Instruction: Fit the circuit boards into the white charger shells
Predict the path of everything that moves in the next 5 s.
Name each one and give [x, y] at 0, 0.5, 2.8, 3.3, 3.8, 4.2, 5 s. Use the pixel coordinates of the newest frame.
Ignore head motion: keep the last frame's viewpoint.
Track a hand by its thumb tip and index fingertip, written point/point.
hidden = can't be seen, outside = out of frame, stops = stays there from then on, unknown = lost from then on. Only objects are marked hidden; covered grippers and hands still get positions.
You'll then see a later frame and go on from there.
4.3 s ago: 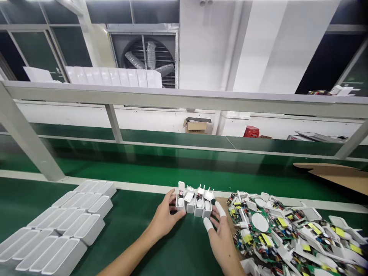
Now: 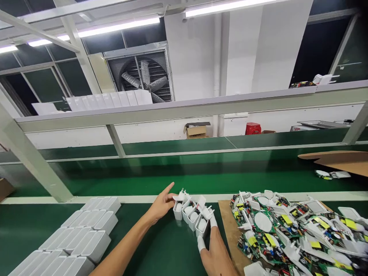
row of white chargers with plug caps: [196, 215] [194, 214] [120, 174] stops
white charger shell: hidden hidden hidden [75, 275] [172, 240] [172, 241] [167, 236]
circuit board with plug cap: hidden hidden hidden hidden hidden [265, 225] [197, 227]
left hand: [179, 201]/[174, 182] [189, 226]/[176, 189] [81, 175]/[68, 166] outside [182, 262]/[173, 246] [175, 253]/[178, 242] [168, 250]/[170, 216]
right hand: [205, 241]/[204, 221] [201, 236]/[203, 221] [204, 264]/[192, 237] unknown

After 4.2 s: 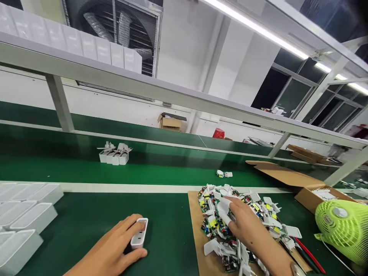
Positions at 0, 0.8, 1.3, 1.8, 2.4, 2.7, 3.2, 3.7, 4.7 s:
white charger shell: [139, 233] [134, 229] [135, 231] [135, 231] [140, 231] [141, 232] [142, 233] [147, 236] [151, 230]
circuit board with plug cap: [224, 211] [170, 216] [163, 241] [160, 248] [152, 229] stops
left hand: [142, 245]/[146, 233] [134, 244]/[140, 207] [136, 246]/[142, 207] [136, 257]/[143, 205] [139, 240]/[146, 202] [139, 240]/[147, 203] [141, 242]/[149, 203] [146, 246]/[152, 206] [142, 230]/[148, 207]
right hand: [235, 219]/[221, 203] [166, 234]/[153, 232] [168, 241]/[167, 221] [178, 255]/[161, 239] [170, 235]/[160, 218] [170, 236]/[160, 214] [169, 235]/[161, 215] [164, 241]/[157, 219] [160, 237]/[152, 222]

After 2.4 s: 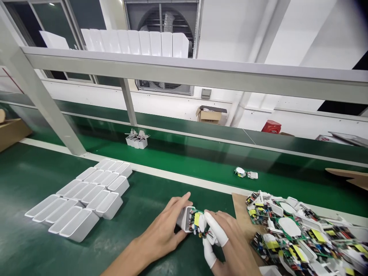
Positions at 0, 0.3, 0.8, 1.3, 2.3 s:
white charger shell: [186, 219] [186, 220] [187, 222] [191, 226] [195, 222]
left hand: [184, 225]/[191, 194] [184, 226]/[191, 194] [186, 228]/[194, 195] [190, 234]/[197, 198] [187, 218]/[192, 198]
right hand: [216, 236]/[206, 215] [215, 236]/[206, 211] [215, 235]/[206, 212] [209, 239]/[203, 214] [204, 231]/[196, 215]

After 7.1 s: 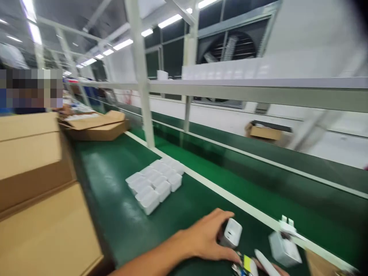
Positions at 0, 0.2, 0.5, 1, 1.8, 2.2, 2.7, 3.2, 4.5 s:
white charger shell: [232, 233] [235, 233] [234, 235] [241, 243] [245, 248] [247, 249] [261, 265] [260, 259] [245, 241]
circuit board with plug cap: hidden [261, 261] [269, 257] [268, 260] [264, 260] [269, 263] [264, 265] [264, 262] [246, 241]
left hand: [244, 273]/[238, 217] [243, 266]/[237, 213] [222, 233]/[244, 229] [240, 256]/[250, 221] [238, 251]/[258, 227] [242, 254]/[259, 227] [256, 267]/[257, 226] [259, 271]/[247, 215] [245, 248]/[243, 211]

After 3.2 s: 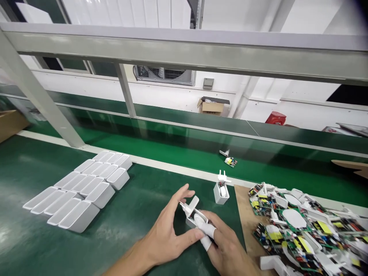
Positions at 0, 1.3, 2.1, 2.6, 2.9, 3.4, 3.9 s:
white charger shell: [197, 220] [188, 210] [214, 192] stops
circuit board with plug cap: [199, 221] [189, 210] hidden hidden hidden hidden hidden
circuit board with plug cap: [231, 161] [231, 161] [231, 161] [213, 169] hidden outside [188, 261]
white charger shell: hidden hidden hidden hidden hidden [112, 178] [177, 199]
left hand: [196, 230]/[186, 188] [189, 215]/[185, 185] [200, 158]/[197, 151] [191, 164]/[187, 157] [168, 261]/[181, 210] [129, 191]/[133, 191] [181, 211]/[181, 186]
right hand: [206, 233]/[194, 221] [214, 220]/[208, 203] [213, 213]/[208, 198] unknown

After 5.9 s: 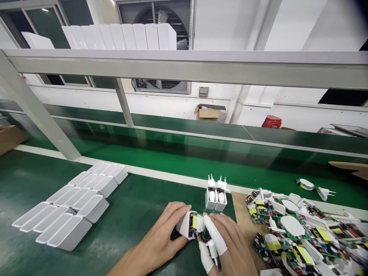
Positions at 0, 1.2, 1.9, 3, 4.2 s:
circuit board with plug cap: [197, 225] [195, 232] [193, 232] hidden hidden
white charger shell: [185, 225] [189, 232] [193, 231] [196, 227] [200, 196]
left hand: [182, 231]/[193, 208] [189, 244]/[196, 214] [195, 256]/[177, 192] [196, 260]/[187, 202] [200, 207]/[199, 178]
right hand: [216, 245]/[205, 217] [206, 247]/[204, 220] [205, 242]/[193, 233] [203, 231]/[197, 218] unknown

